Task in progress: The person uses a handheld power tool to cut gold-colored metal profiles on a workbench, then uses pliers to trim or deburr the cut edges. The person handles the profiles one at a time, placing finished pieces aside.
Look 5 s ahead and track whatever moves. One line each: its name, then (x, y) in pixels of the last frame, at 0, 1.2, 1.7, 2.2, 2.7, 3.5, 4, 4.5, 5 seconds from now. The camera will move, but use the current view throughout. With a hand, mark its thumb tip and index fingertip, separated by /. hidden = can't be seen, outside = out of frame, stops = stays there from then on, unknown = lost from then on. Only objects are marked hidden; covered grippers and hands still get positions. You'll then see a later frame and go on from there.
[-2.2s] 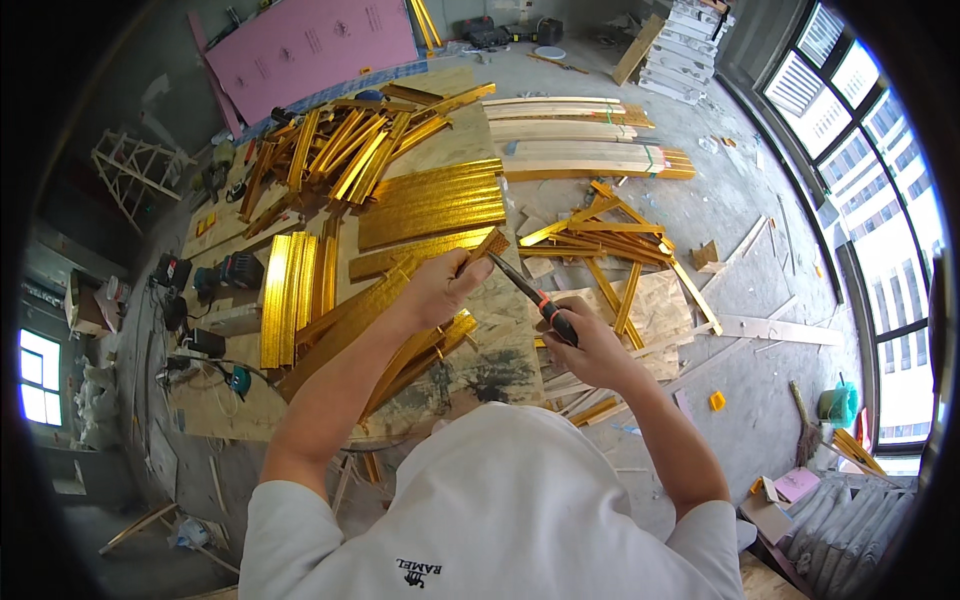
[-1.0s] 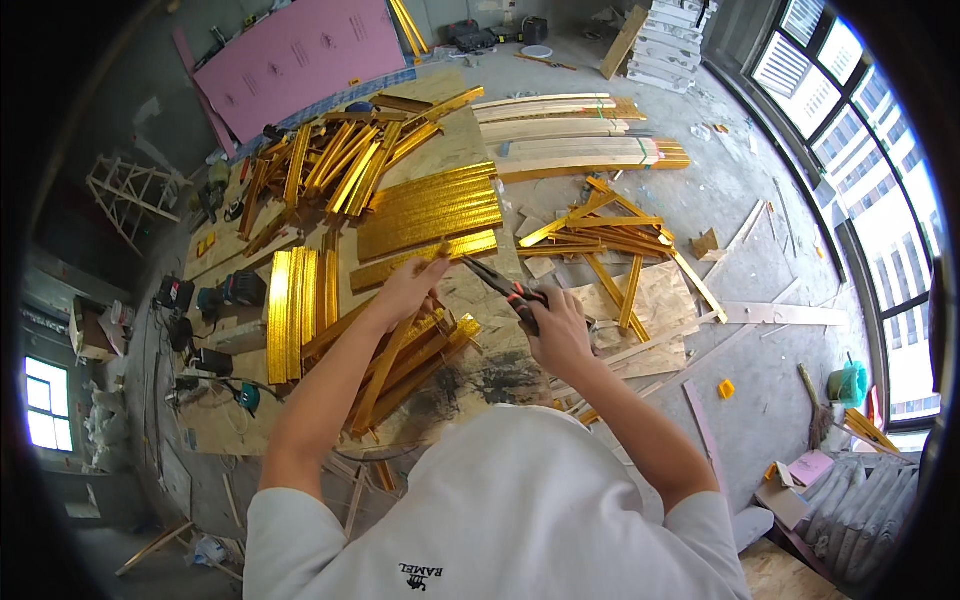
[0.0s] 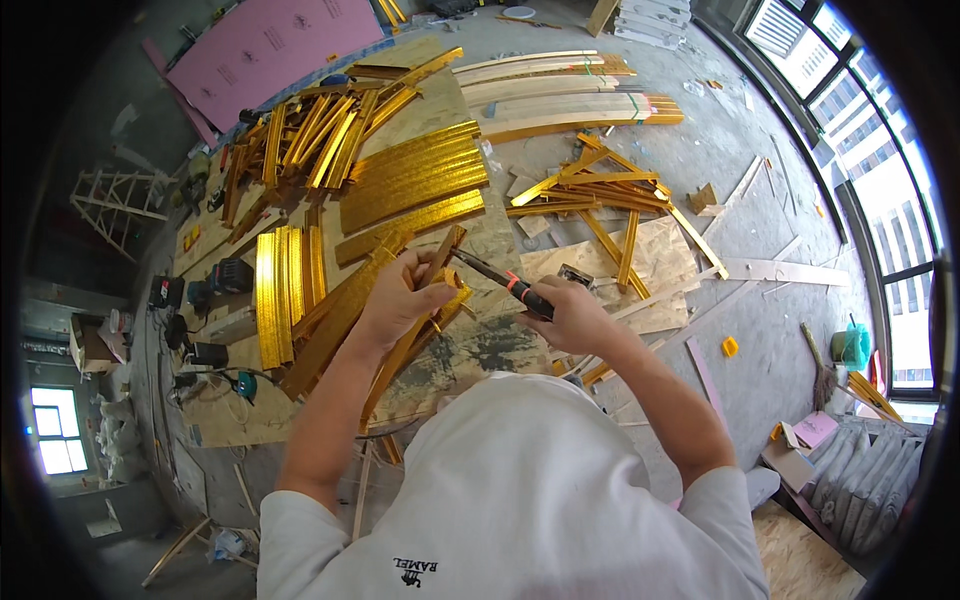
black and red long-nose pliers: (513, 283) (583, 346) (586, 368) (516, 268) (509, 279) (518, 297) (496, 276) (501, 288) (498, 289)
gold metal profile: (411, 325) (329, 284) (330, 299) stops
gold metal profile: (410, 223) (410, 223) (430, 222) (376, 194) (425, 308) (409, 301) (392, 344) (390, 308) (409, 300)
left hand: (458, 290)/(451, 260) (385, 271)/(355, 255) (382, 253)/(380, 231) (324, 272)/(325, 245) (413, 296)/(438, 270) (464, 267)/(447, 270) (459, 257)/(436, 286) (441, 285)/(426, 266) (469, 292)/(448, 263)
right hand: (525, 321)/(538, 309) (577, 369)/(567, 375) (575, 388)/(566, 391) (514, 307)/(516, 288) (516, 319)/(526, 308) (526, 346)/(521, 318) (522, 306)/(517, 297) (515, 326)/(513, 307) (508, 324)/(515, 311)

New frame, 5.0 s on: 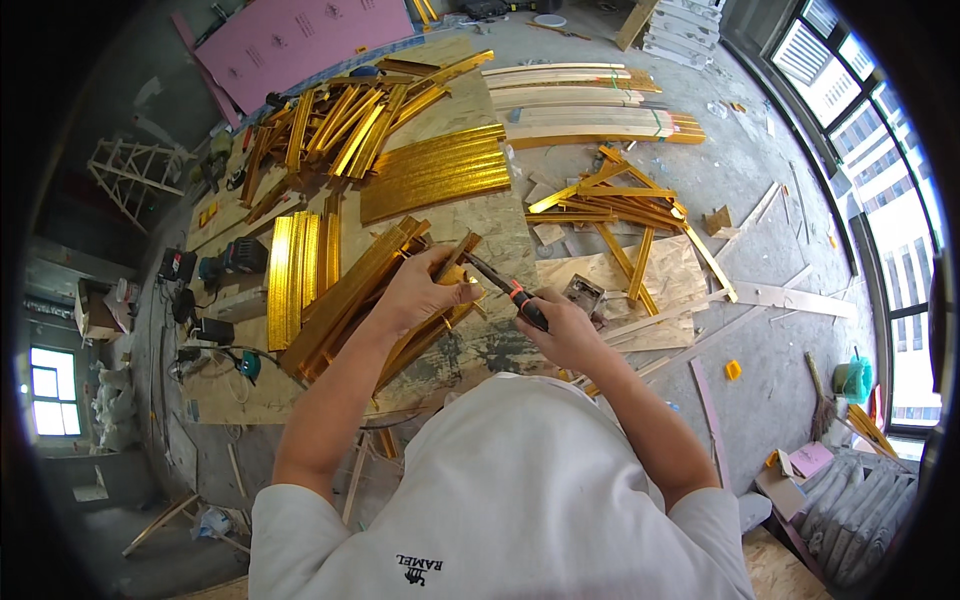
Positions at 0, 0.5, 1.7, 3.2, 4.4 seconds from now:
black and red long-nose pliers: (513, 291) (521, 301) (551, 251) (519, 260) (520, 309)
gold metal profile: (425, 294) (447, 263) (405, 232) (393, 293) (409, 292)
left hand: (486, 290)/(467, 260) (481, 300)/(459, 249) (412, 161)/(424, 189) (435, 247)/(436, 236) (436, 321)/(439, 281)
right hand: (520, 327)/(528, 315) (532, 347)/(544, 346) (560, 295)/(560, 275) (529, 297)/(532, 285) (563, 364)/(572, 352)

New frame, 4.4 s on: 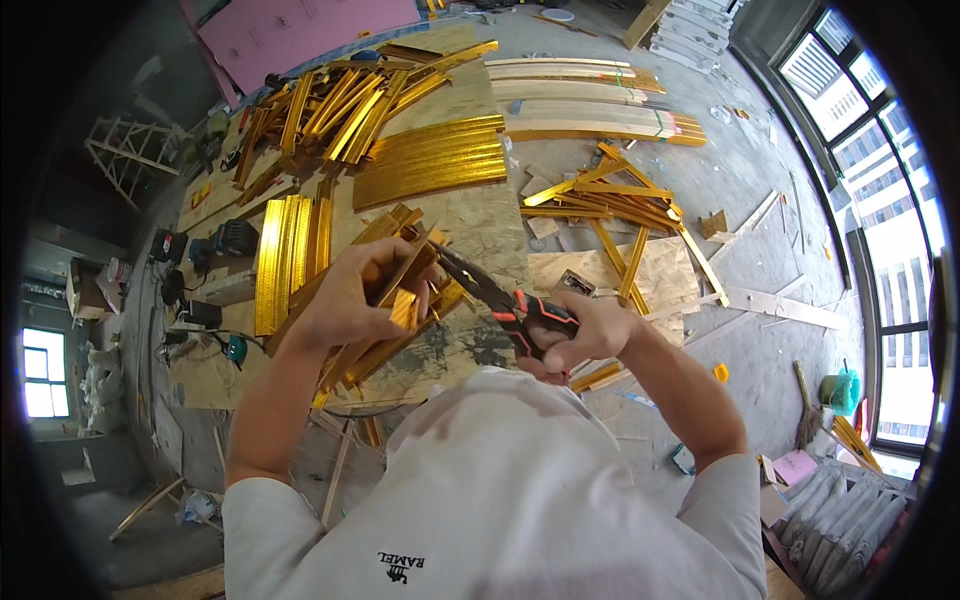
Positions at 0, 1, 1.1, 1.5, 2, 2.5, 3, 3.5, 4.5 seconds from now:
black and red long-nose pliers: (509, 306) (582, 353) (587, 358) (581, 392) (563, 274) (518, 278) (516, 278) (503, 278) (501, 286)
gold metal profile: (394, 285) (341, 244) stops
gold metal profile: (430, 189) (428, 183) (437, 185) (450, 189) (456, 164) (413, 263) (410, 268) (400, 329) (406, 310)
left hand: (421, 316)/(426, 274) (410, 189)/(405, 178) (428, 195)/(424, 181) (436, 206)/(438, 181) (411, 207)/(432, 168) (446, 248)/(451, 234) (461, 240)/(451, 245) (463, 253)/(443, 278) (458, 287)/(449, 253)
right hand: (550, 364)/(559, 352) (574, 368)/(563, 376) (575, 373)/(562, 380) (567, 401)/(554, 406) (548, 317)/(557, 300) (525, 318)/(534, 306) (522, 332)/(520, 311) (526, 314)/(524, 307) (512, 322)/(518, 311)

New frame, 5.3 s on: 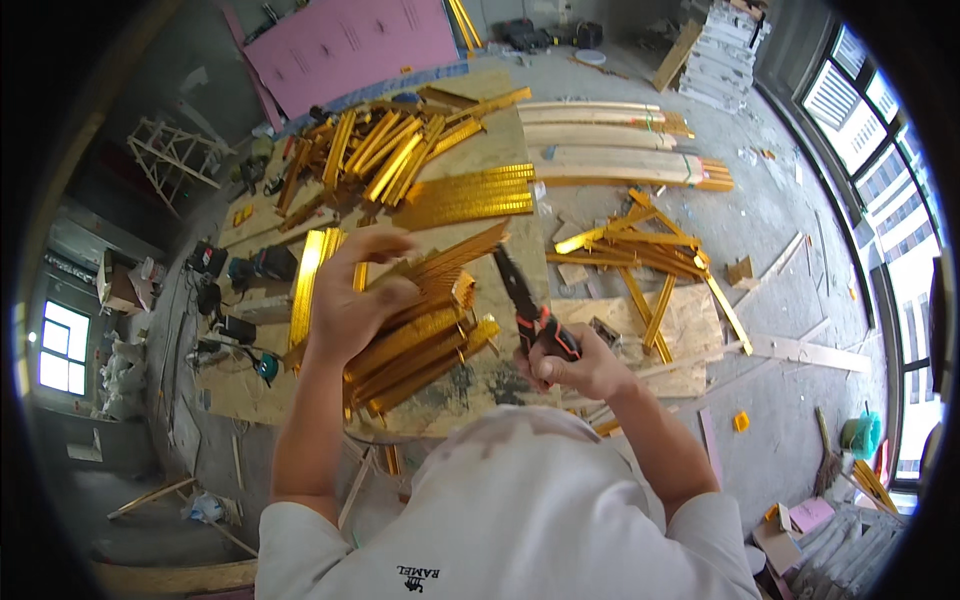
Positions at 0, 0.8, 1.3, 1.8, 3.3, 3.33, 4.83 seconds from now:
black and red long-nose pliers: (533, 318) (564, 315) (551, 308) (548, 317) (518, 316) (518, 317) (581, 380)
gold metal profile: (430, 265) (405, 272) (447, 314) (452, 315) (420, 353) (422, 356) (364, 302)
left hand: (401, 275)/(392, 244) (447, 194)/(443, 201) (501, 279)/(484, 286) (502, 282)/(485, 287) (470, 313)/(464, 292) (470, 314)/(464, 292) (400, 304)/(376, 263)
right hand: (540, 374)/(544, 374) (569, 344)/(566, 328) (560, 345)/(564, 336) (554, 366)/(549, 347) (532, 350)/(533, 339) (532, 350)/(533, 339) (575, 400)/(573, 407)

